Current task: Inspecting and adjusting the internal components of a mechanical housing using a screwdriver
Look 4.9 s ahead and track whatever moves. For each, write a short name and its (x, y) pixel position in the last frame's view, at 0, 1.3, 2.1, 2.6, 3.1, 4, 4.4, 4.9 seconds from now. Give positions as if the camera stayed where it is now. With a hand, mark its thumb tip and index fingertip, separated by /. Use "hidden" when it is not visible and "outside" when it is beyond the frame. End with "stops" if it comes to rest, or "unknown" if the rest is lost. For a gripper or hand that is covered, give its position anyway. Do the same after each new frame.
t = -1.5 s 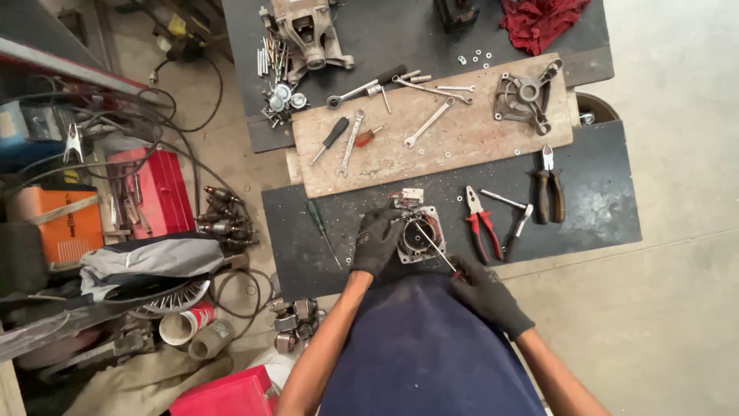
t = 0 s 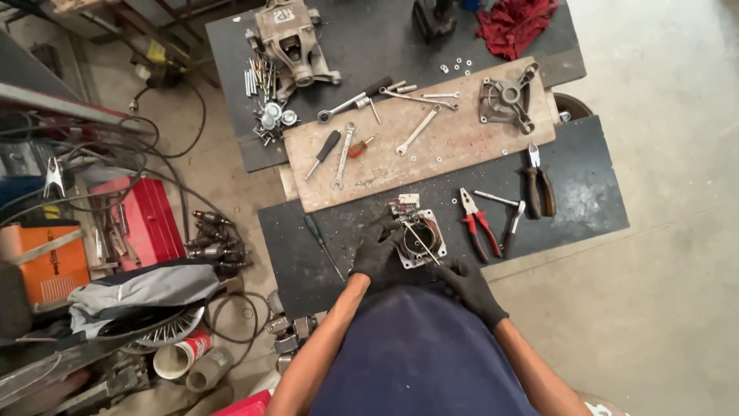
long red-handled screwdriver: (435, 260) (438, 260) (454, 249) (444, 216) (444, 211) (443, 207) (442, 207) (443, 220)
right hand: (433, 266)/(438, 273) (444, 258)/(442, 269) (461, 269)/(460, 254) (467, 225)/(449, 214) (470, 218)/(462, 216) (467, 208)/(450, 209) (464, 205)/(452, 204) (458, 226)/(448, 219)

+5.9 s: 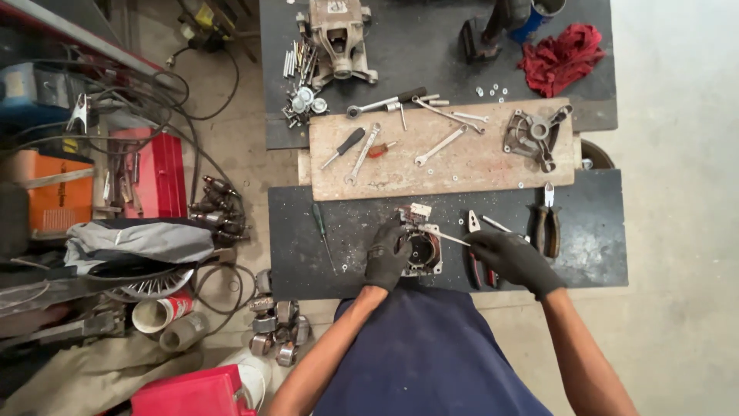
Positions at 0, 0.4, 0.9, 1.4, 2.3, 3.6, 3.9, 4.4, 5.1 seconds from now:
long red-handled screwdriver: (464, 243) (475, 256) (472, 249) (447, 268) (459, 264) (446, 214) (446, 222) stops
left hand: (409, 243)/(407, 229) (406, 244)/(399, 228) (414, 239)/(413, 235) (418, 229)/(415, 227) (418, 227)/(414, 221) (423, 228)/(421, 222) (425, 231)/(417, 221) (422, 228)/(417, 221) (415, 235)/(415, 226)
right hand: (470, 249)/(465, 239) (482, 270)/(479, 259) (481, 258)/(473, 251) (446, 281)/(443, 275) (448, 269)/(449, 266) (424, 219)/(428, 225) (422, 228)/(426, 232) (422, 228)/(425, 233) (427, 235)/(430, 238)

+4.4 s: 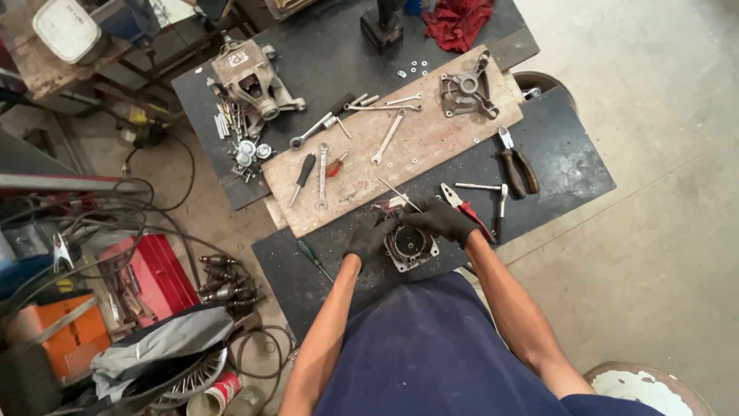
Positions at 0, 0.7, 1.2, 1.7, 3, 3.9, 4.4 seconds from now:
long red-handled screwdriver: (413, 205) (418, 205) (419, 205) (440, 203) (455, 263) (450, 284) (454, 294)
left hand: (401, 219)/(396, 215) (400, 228)/(396, 220) (398, 228)/(395, 219) (383, 211)/(383, 209) (399, 225)/(390, 215) (415, 264)/(408, 268) (411, 257)/(402, 265)
right hand: (400, 219)/(404, 223) (407, 224)/(412, 225) (406, 224)/(414, 227) (437, 215)/(430, 196) (469, 280)/(463, 264) (452, 293)/(452, 285) (458, 308)/(455, 297)

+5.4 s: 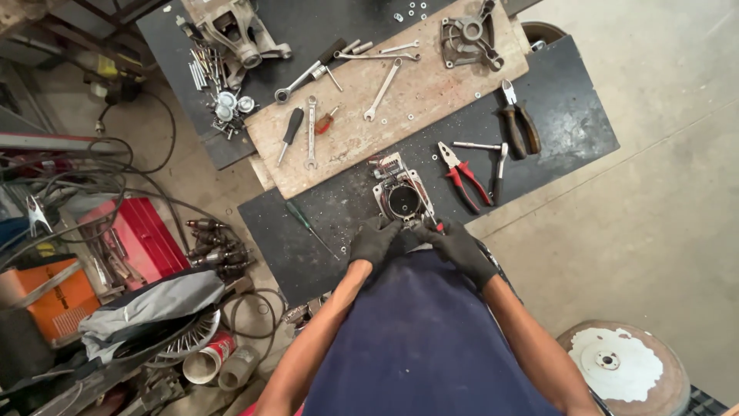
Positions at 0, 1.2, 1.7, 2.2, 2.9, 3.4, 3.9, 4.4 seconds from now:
long red-handled screwdriver: (430, 213) (434, 199) (465, 223) (451, 256) (455, 239) (457, 231) (455, 235) (454, 243)
left hand: (401, 223)/(395, 227) (404, 231)/(399, 231) (385, 226)/(389, 233) (406, 218)/(403, 218) (412, 235)/(400, 222) (409, 228)/(405, 223) (417, 235)/(405, 222) (414, 236)/(403, 224)
right hand: (414, 231)/(424, 237) (417, 217)/(422, 226) (461, 240)/(468, 230) (458, 273)/(453, 256) (467, 249)/(464, 238) (470, 239)/(464, 231) (465, 239)/(458, 233) (460, 247)/(455, 247)

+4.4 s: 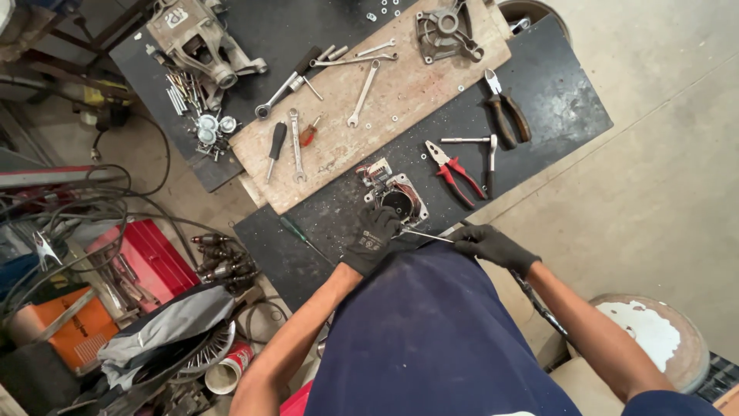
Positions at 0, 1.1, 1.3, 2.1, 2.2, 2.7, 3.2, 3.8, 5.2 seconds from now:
long red-handled screwdriver: (447, 240) (443, 231) (446, 233) (432, 204) (431, 200) (423, 182) stops
left hand: (408, 235)/(396, 225) (402, 228)/(397, 224) (405, 234)/(397, 229) (416, 229)/(417, 246) (408, 231)/(415, 247) (426, 238)/(421, 241) (396, 223)/(396, 230) (399, 223)/(399, 235) (403, 219)/(402, 225)
right hand: (452, 245)/(448, 245) (443, 230)/(440, 227) (448, 236)/(446, 231) (395, 179)/(394, 162) (387, 191)/(385, 168) (386, 191)/(380, 172) (385, 189)/(379, 171) (387, 189)/(383, 174) (408, 226)/(398, 218)

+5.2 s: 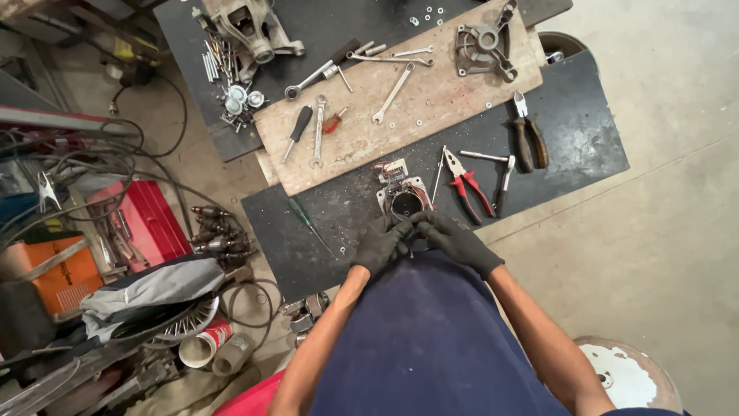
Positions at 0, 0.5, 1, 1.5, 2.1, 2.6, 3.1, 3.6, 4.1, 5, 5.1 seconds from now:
left hand: (412, 221)/(410, 228) (404, 211)/(403, 230) (407, 207)/(405, 225) (403, 209)/(404, 223) (409, 213)/(408, 227) (413, 218)/(410, 225) (410, 219)/(408, 229) (410, 220)/(412, 229) (403, 215)/(401, 223) (407, 222)/(403, 216) (407, 223)/(403, 217)
right hand: (417, 229)/(408, 219) (404, 240)/(407, 225) (397, 250)/(409, 225) (414, 252)/(420, 238) (408, 240)/(418, 244) (407, 227)/(416, 235) (419, 244)/(424, 235) (412, 237)/(423, 230) (413, 234)/(417, 231) (410, 229)/(408, 226) (410, 227)/(410, 226)

